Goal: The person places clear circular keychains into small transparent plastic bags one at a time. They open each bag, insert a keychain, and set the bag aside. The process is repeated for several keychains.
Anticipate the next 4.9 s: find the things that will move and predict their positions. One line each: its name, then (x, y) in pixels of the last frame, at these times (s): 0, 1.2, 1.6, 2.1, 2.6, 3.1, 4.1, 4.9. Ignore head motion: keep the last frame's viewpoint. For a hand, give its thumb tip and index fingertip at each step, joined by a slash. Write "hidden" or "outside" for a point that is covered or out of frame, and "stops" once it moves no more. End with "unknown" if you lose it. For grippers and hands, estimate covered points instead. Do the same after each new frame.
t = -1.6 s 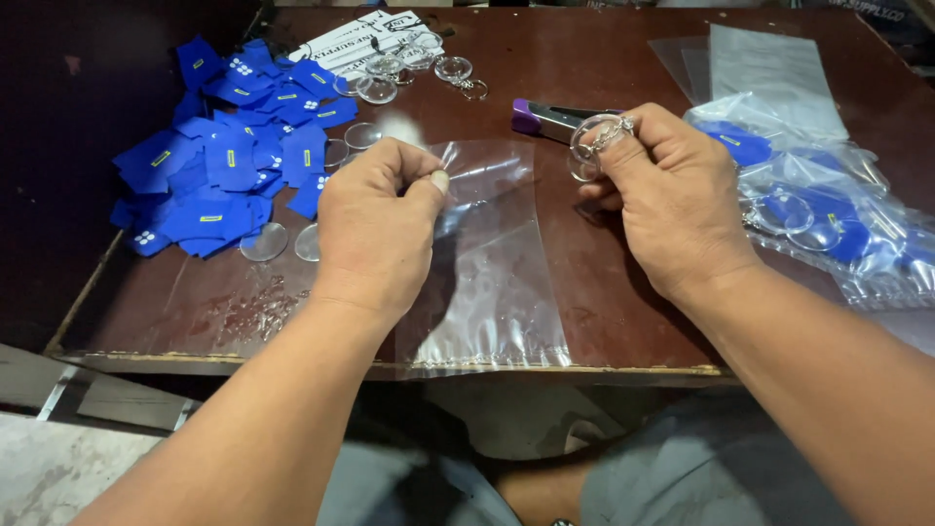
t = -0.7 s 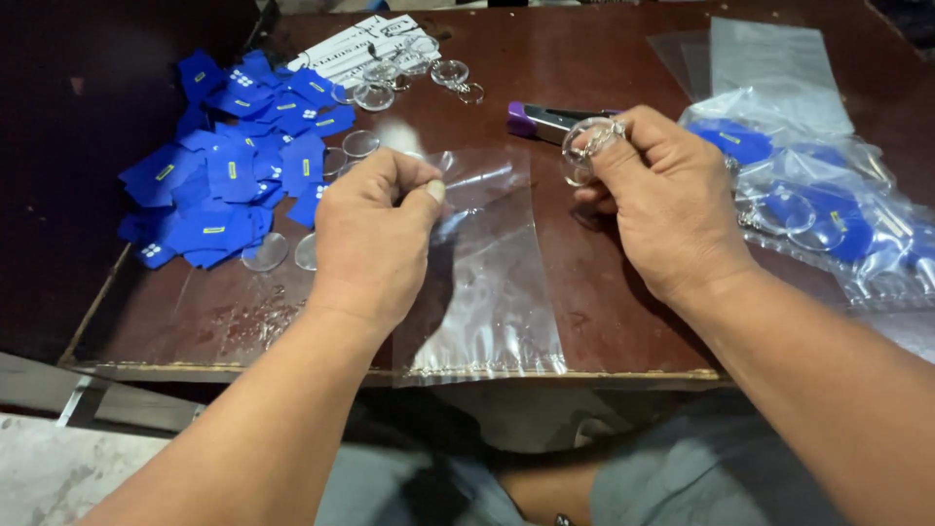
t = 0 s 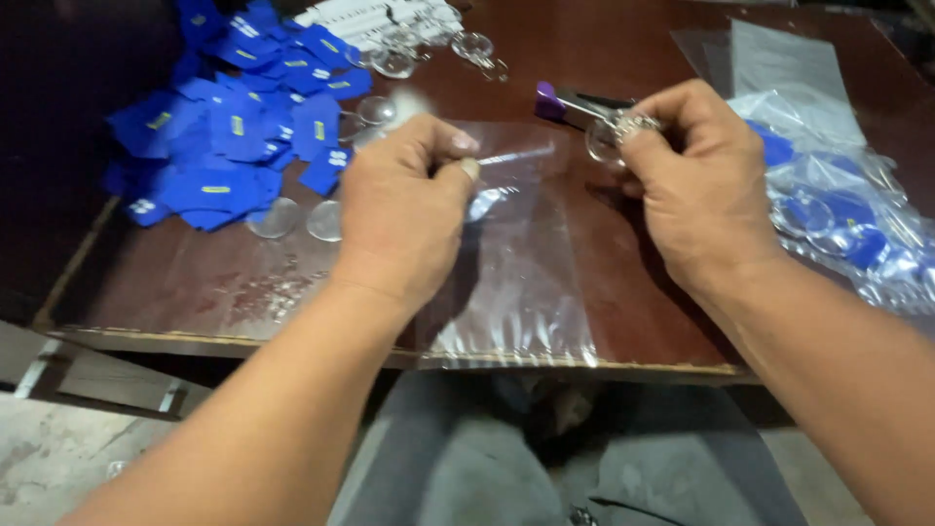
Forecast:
small transparent plastic bag: (507, 245) (517, 243) (536, 226) (536, 234) (536, 245) (534, 234) (550, 225) (542, 228)
clear round keychain with metal ring: (617, 139) (647, 132) (645, 131) (659, 117) (612, 90) (617, 84) (615, 82) (584, 105)
left hand: (462, 170)/(474, 161) (472, 163)/(487, 157) (492, 147)/(506, 142) (496, 156)/(508, 145) (499, 162)/(512, 156) (499, 150)/(511, 166) (510, 147)/(520, 149) (513, 139)/(518, 157)
right hand: (628, 131)/(628, 130) (643, 144)/(643, 110) (665, 158)/(648, 107) (671, 117)/(662, 115) (621, 91)/(610, 85) (627, 78)/(614, 83) (629, 77)/(612, 91) (591, 95)/(579, 107)

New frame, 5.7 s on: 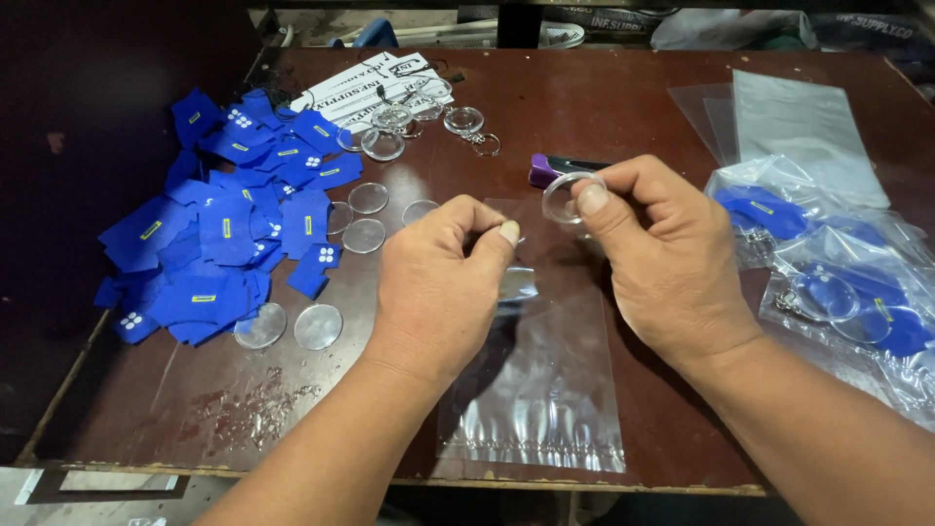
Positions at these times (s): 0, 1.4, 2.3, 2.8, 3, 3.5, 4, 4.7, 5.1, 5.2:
clear round keychain with metal ring: (571, 200) (561, 210) (551, 222) (559, 213) (565, 208) (557, 216) (562, 213) (568, 208) (563, 213) (576, 202)
right hand: (580, 189)/(572, 200) (572, 199)/(561, 209) (559, 219)/(553, 225) (570, 205)/(566, 219) (575, 197)/(570, 214) (567, 207)/(565, 221) (577, 199)/(569, 216) (581, 195)/(575, 214) (575, 200)/(566, 218) (586, 188)/(579, 211)

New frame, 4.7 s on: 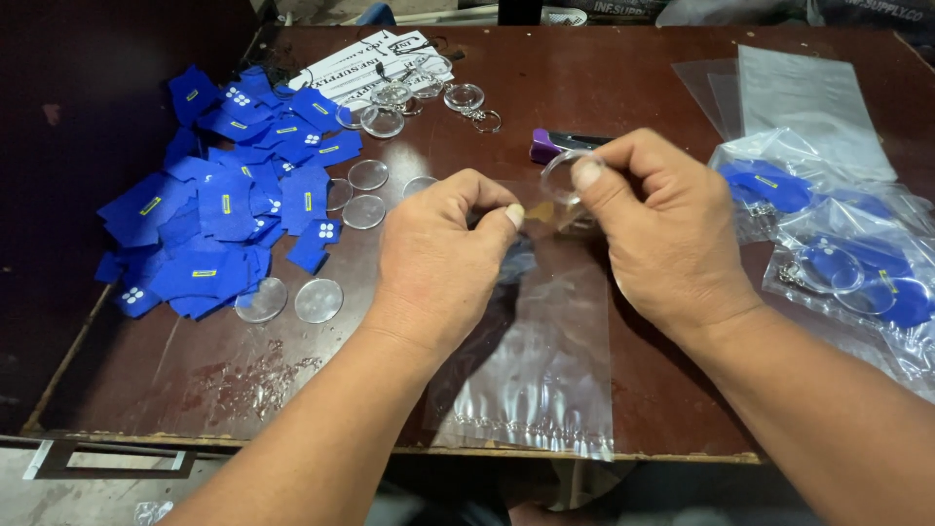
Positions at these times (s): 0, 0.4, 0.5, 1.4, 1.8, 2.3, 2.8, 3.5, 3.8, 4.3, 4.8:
right hand: (582, 165)/(576, 184) (576, 170)/(568, 189) (588, 158)/(580, 182) (572, 173)/(570, 197) (586, 159)/(583, 181) (582, 164)/(579, 187) (578, 169)/(573, 188) (572, 173)/(564, 190) (570, 177)/(562, 190) (569, 181)/(562, 192) (573, 174)/(567, 187)

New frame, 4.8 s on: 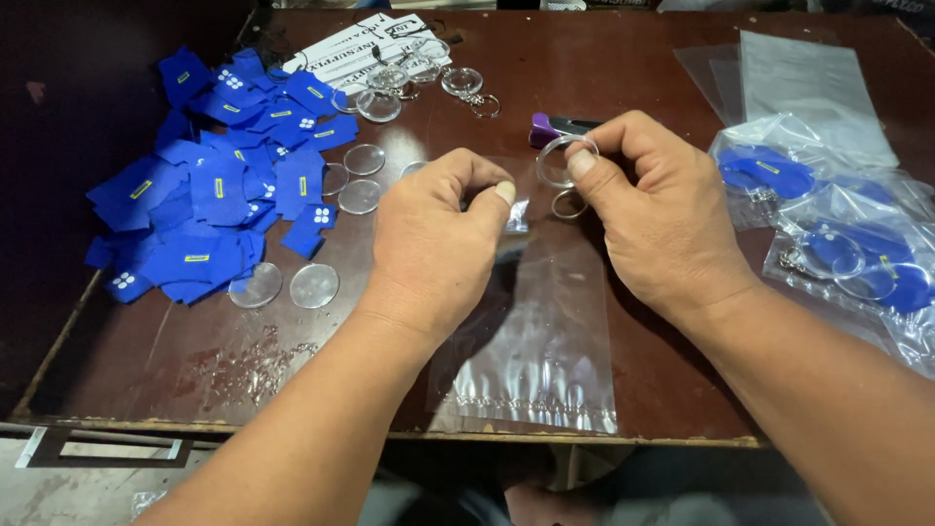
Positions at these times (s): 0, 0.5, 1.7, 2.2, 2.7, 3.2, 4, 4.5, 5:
small transparent plastic bag: (529, 295) (528, 276) (556, 270) (533, 259) (549, 244) (553, 241) (540, 260) (544, 267) (544, 271)
clear round keychain with metal ring: (565, 164) (563, 170) (557, 173) (526, 216) (556, 180) (580, 154) (613, 129) stops
left hand: (501, 193)/(513, 203) (484, 181)/(496, 191) (487, 180)/(499, 194) (468, 164)/(480, 178) (467, 166)/(477, 184) (486, 177)/(494, 185) (481, 179)/(492, 193) (487, 188)/(501, 196) (489, 191)/(507, 194)
right hand: (573, 156)/(567, 169) (574, 159)/(560, 169) (566, 162)/(553, 169) (535, 214)/(529, 210) (562, 173)/(546, 174) (585, 151)/(575, 149) (623, 124)/(612, 117) (613, 135)/(622, 125) (610, 135)/(616, 128)

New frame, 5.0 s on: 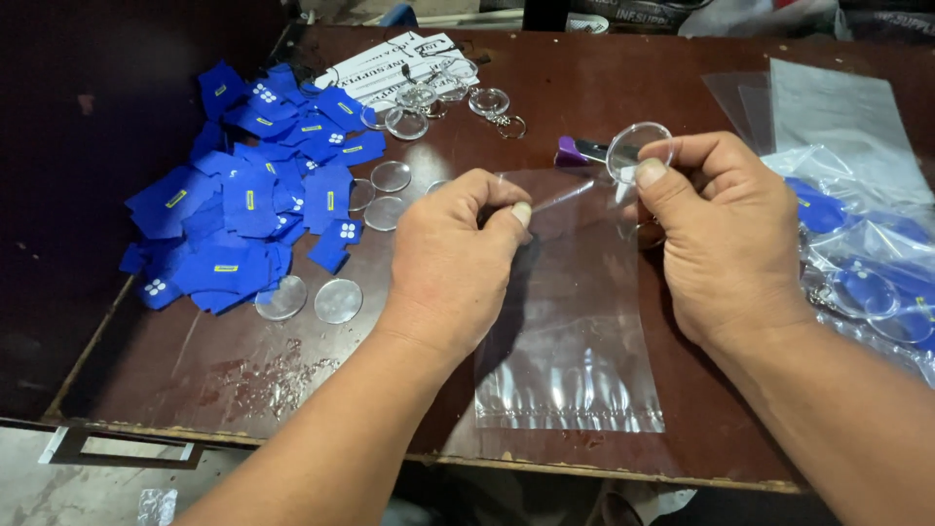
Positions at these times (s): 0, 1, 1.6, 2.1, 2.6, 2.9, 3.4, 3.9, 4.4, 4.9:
small transparent plastic bag: (567, 297) (566, 305) (562, 310) stops
clear round keychain with metal ring: (638, 155) (643, 157) (616, 137) (576, 186) (604, 165) (571, 194) (614, 160) (571, 194) (599, 171) (617, 162)
right hand: (638, 164)/(645, 158) (644, 167)/(644, 162) (626, 143)/(620, 149) (591, 187)/(584, 193) (615, 162)/(606, 171) (584, 191)/(580, 200) (619, 154)/(619, 167) (583, 188)/(576, 197) (610, 166)/(608, 182) (627, 158)/(616, 173)

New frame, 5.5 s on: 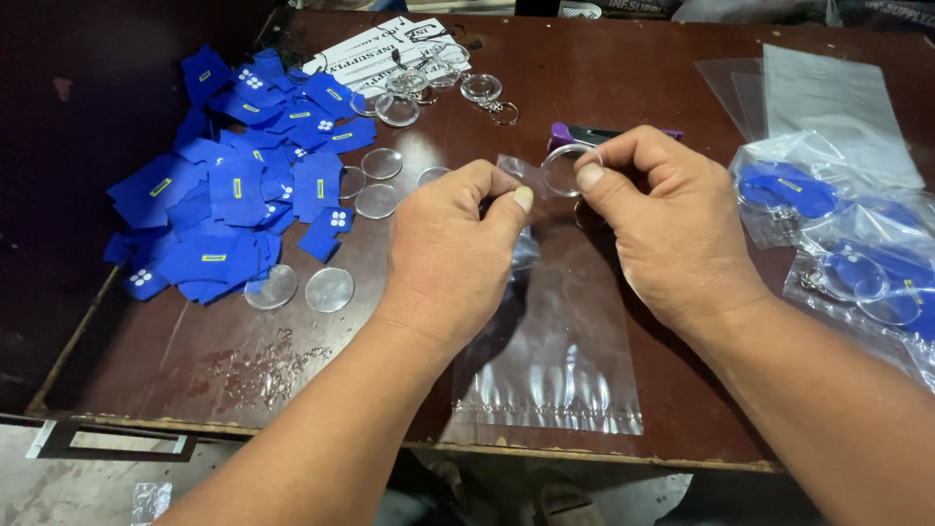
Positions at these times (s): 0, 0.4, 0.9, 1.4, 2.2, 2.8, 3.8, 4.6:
clear round keychain with metal ring: (570, 171) (564, 179) (567, 178) (578, 165) (562, 182) (572, 175) (570, 278) (583, 286)
left hand: (518, 198)/(524, 218) (514, 199)/(527, 204) (508, 196)/(522, 210) (510, 193)/(515, 215) (516, 197)/(518, 211) (508, 193)/(519, 205) (488, 162)/(499, 190) (482, 164)/(494, 192)
right hand: (584, 170)/(578, 180) (577, 178)/(570, 187) (580, 178)/(575, 190) (594, 165)/(581, 172) (578, 182)/(573, 197) (587, 174)/(578, 189) (580, 187)/(574, 206) (586, 274)/(574, 259)

